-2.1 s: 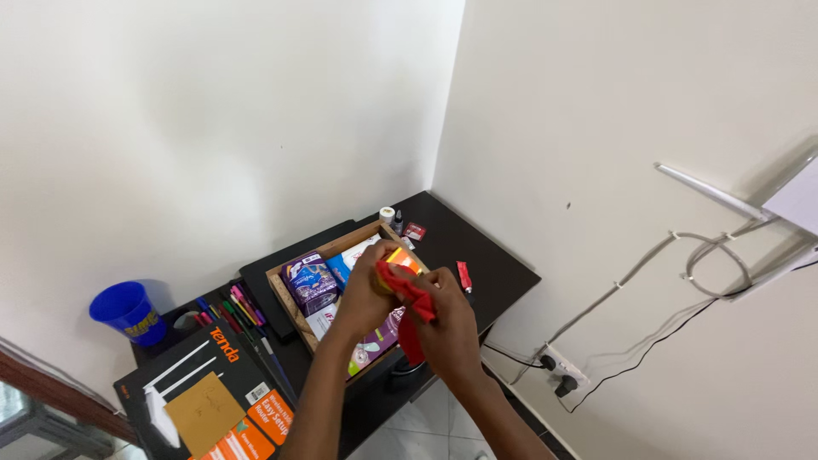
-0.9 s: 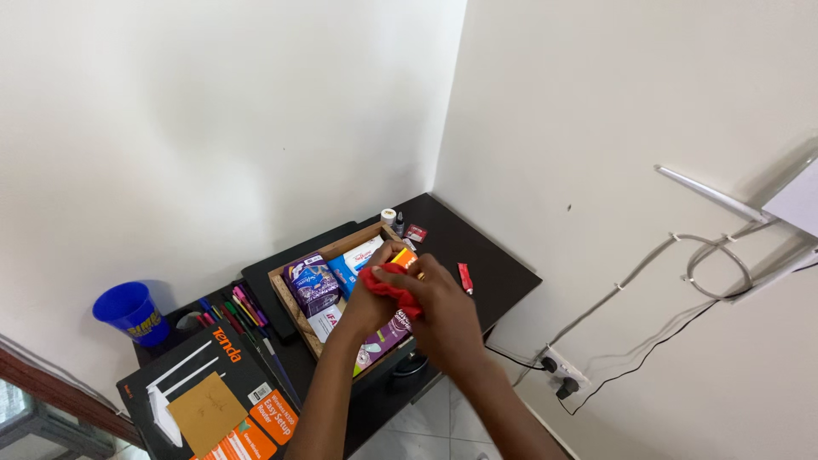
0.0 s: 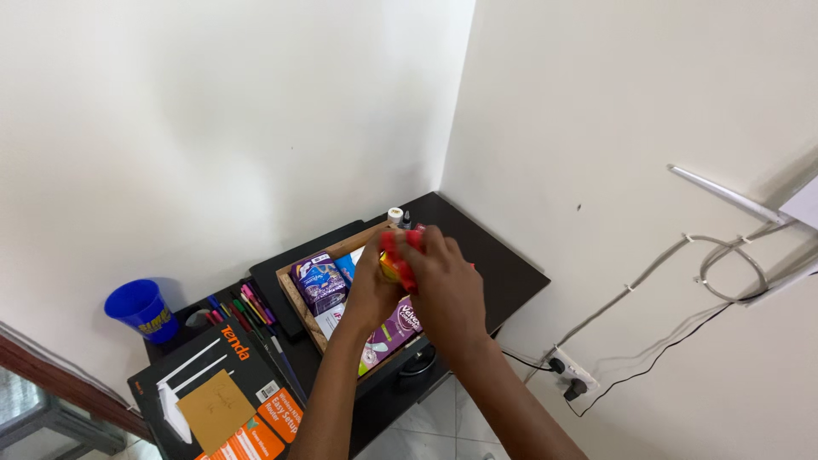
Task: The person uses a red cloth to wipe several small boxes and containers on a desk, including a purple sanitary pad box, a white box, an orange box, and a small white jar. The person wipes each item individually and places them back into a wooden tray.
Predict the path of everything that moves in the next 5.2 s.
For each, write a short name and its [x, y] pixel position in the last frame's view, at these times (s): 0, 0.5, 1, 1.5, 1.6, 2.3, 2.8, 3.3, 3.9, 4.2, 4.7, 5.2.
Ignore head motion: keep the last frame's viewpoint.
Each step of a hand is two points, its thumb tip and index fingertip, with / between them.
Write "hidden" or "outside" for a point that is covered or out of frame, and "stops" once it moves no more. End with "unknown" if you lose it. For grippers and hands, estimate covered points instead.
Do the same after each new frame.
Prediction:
red cloth: [403, 256] [397, 283] [434, 318] [447, 301] [454, 305] [444, 258] [444, 272] [439, 290] [428, 291] [443, 291] [449, 308] [459, 247]
orange and yellow medicine box: [390, 267] [408, 257] [409, 256] [425, 268] [429, 270] [411, 270] [414, 274] [418, 278] [410, 277] [405, 275] [404, 275] [387, 248]
left hand: [419, 272]/[407, 241] [418, 274]/[413, 250] [424, 273]/[414, 228] [425, 303]/[420, 249] [425, 305]/[426, 254] [419, 296]/[419, 251] [417, 303]/[419, 253] [419, 308]/[420, 260] [417, 301]/[417, 262] [409, 306]/[408, 261] [402, 305]/[402, 263] [390, 249]/[380, 245]
right hand: [412, 282]/[395, 238] [417, 305]/[395, 260] [459, 283]/[451, 283] [478, 266]/[461, 270] [487, 265]/[477, 268] [433, 270]/[454, 239] [442, 290]/[447, 253] [435, 303]/[435, 269] [423, 296]/[415, 264] [441, 291]/[435, 258] [444, 282]/[442, 255] [469, 215]/[468, 203]

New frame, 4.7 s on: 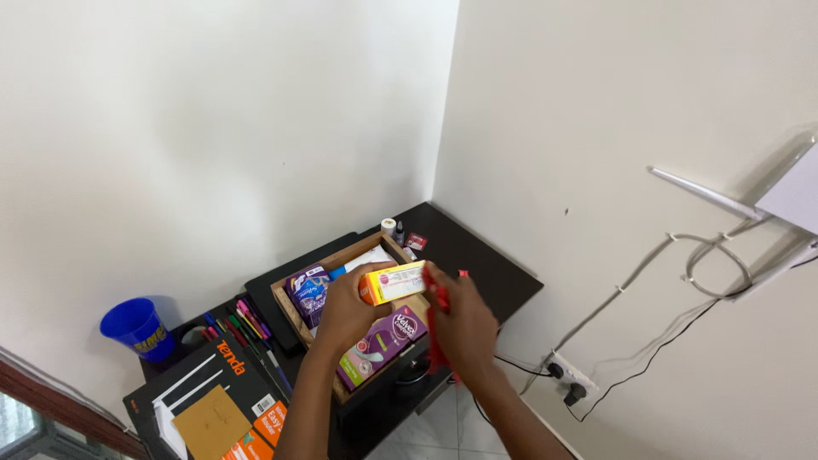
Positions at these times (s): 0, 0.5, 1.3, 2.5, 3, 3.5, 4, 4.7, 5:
red cloth: [438, 313] [444, 252] [397, 251] [346, 289] [359, 293] [400, 280] [400, 268] [418, 275] [423, 318]
orange and yellow medicine box: [394, 282] [378, 257] [364, 258] [390, 259] [406, 269] [383, 282] [382, 275] [405, 266] [389, 270]
left hand: [393, 312]/[392, 270] [380, 258]/[371, 254] [342, 247]/[363, 244] [349, 234]/[371, 256] [363, 247]/[376, 260] [371, 257]/[384, 270] [370, 248]/[389, 264] [395, 262]/[411, 268] [390, 265]/[397, 272]
right hand: [433, 287]/[430, 261] [452, 221]/[452, 209] [397, 247]/[391, 226] [356, 311]/[349, 299] [364, 303]/[359, 287] [406, 289]/[401, 275] [407, 283]/[395, 261] [399, 284]/[427, 249] [421, 306]/[413, 287]

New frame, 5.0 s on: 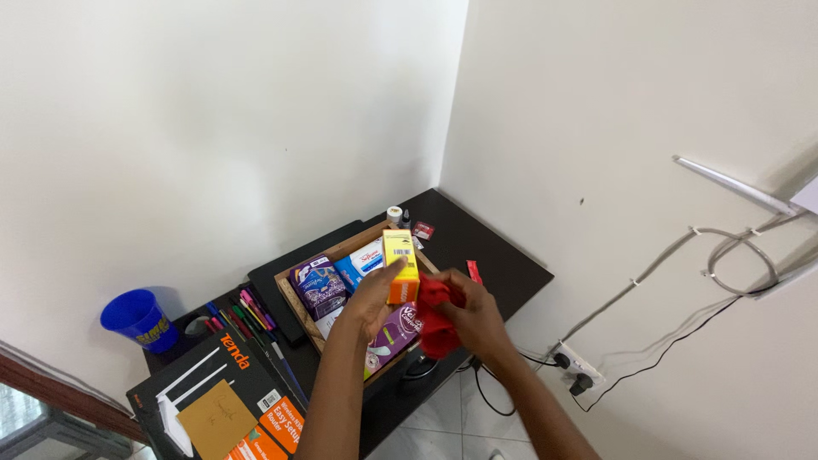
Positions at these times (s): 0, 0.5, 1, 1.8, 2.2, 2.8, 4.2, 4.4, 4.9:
red cloth: [437, 316] [429, 257] [414, 279] [422, 294] [432, 305] [475, 298] [468, 195] [467, 185] [455, 176]
orange and yellow medicine box: [400, 264] [410, 275] [391, 275] [368, 301] [389, 286] [440, 278] [452, 290] stops
left hand: [402, 259]/[408, 266] [416, 304]/[409, 268] [398, 292]/[387, 270] [356, 281]/[364, 289] [378, 270]/[390, 285] [436, 277]/[429, 298] [416, 202]/[419, 194] [420, 187]/[423, 181] [424, 184]/[425, 178]
right hand: [435, 303]/[426, 282] [441, 274]/[426, 248] [421, 287]/[399, 276] [406, 287]/[418, 287] [412, 287]/[406, 272] [458, 277]/[454, 269] [464, 186]/[459, 185] [471, 168]/[464, 175] [468, 159]/[457, 166]

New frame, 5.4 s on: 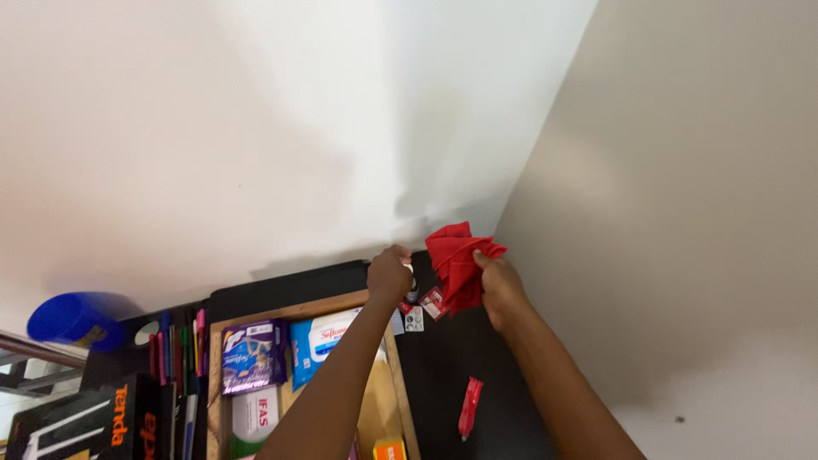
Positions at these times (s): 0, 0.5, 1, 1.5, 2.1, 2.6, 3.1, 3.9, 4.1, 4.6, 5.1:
red cloth: [458, 263] [459, 255] [478, 269] [463, 269] [406, 398] outside outside outside outside outside outside
small blue jar with white lid: [408, 271] [412, 268] [415, 265] [379, 222] [354, 283] [294, 334] [186, 398] outside [254, 443] outside outside
left hand: [401, 264]/[407, 255] [406, 289]/[410, 254] [404, 275]/[405, 248] [375, 221]/[360, 223] [331, 290]/[384, 296] [252, 364]/[308, 356] [160, 456]/[196, 459] outside outside outside/[258, 456] outside
right hand: [478, 247]/[465, 251] [477, 240]/[469, 251] [501, 256]/[501, 269] [489, 249]/[472, 246] [318, 398]/[320, 363] outside/[245, 433] outside outside outside outside outside

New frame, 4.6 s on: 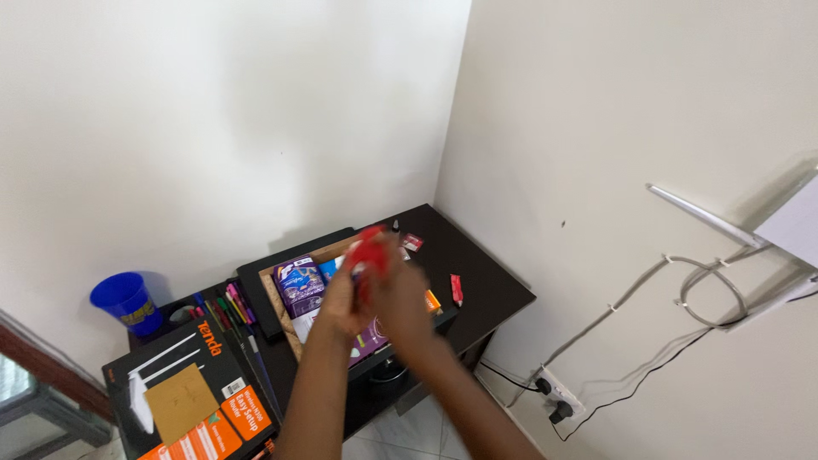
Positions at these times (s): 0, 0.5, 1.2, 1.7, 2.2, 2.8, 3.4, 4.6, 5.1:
red cloth: [369, 258] [385, 252] [374, 272] [402, 261] [407, 287] [387, 275] [387, 292] [394, 295] [364, 265]
small blue jar with white lid: [374, 254] [368, 276] [380, 284] [389, 289] [381, 263] [372, 279] hidden [371, 289] [369, 293]
left hand: [348, 252]/[374, 257] [357, 253]/[383, 264] [375, 265]/[394, 271] [409, 294]/[397, 281] [396, 278]/[389, 242] [390, 287]/[381, 259] [387, 297]/[384, 267] [377, 273]/[378, 268] [372, 269]/[373, 261]
right hand: [367, 268]/[379, 247] [383, 256]/[386, 236] [368, 292]/[368, 270] [393, 268]/[404, 257] [402, 271]/[421, 268] [393, 284]/[390, 254] [380, 298]/[372, 264] [395, 270]/[395, 271] [367, 279]/[373, 251]

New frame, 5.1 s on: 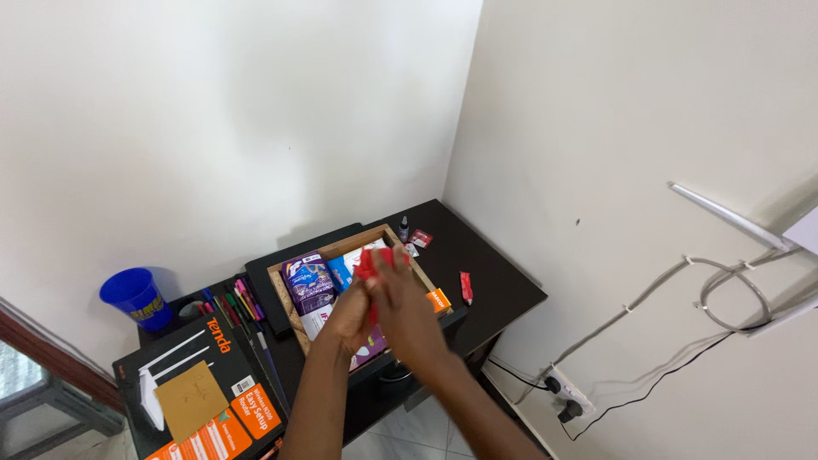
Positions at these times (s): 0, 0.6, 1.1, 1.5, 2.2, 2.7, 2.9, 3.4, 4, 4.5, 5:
red cloth: [373, 266] [378, 266] [389, 296] [384, 292] [397, 301] [400, 315] [398, 323] [402, 317] [401, 328] [412, 315] [385, 273]
small blue jar with white lid: [378, 293] [375, 297] [358, 283] [370, 282] [375, 279] [380, 282] [386, 285] [381, 285] [378, 283] [380, 287] hidden
left hand: [381, 269]/[382, 260] [364, 274]/[385, 273] [329, 277]/[359, 276] [348, 277]/[376, 280] [350, 271]/[375, 275] [357, 265]/[366, 268] [361, 264]/[368, 265] [359, 267]/[369, 269] [357, 268]/[366, 267] [353, 266]/[367, 271] [384, 278]/[406, 281]
right hand: [376, 280]/[382, 251] [389, 264]/[390, 247] [384, 310]/[402, 291] [377, 294]/[385, 285] [390, 285]/[408, 286] [391, 294]/[407, 298] [392, 302]/[409, 303] [394, 295]/[410, 299] [393, 297]/[403, 311] [401, 300]/[428, 282] [385, 288]/[378, 268]

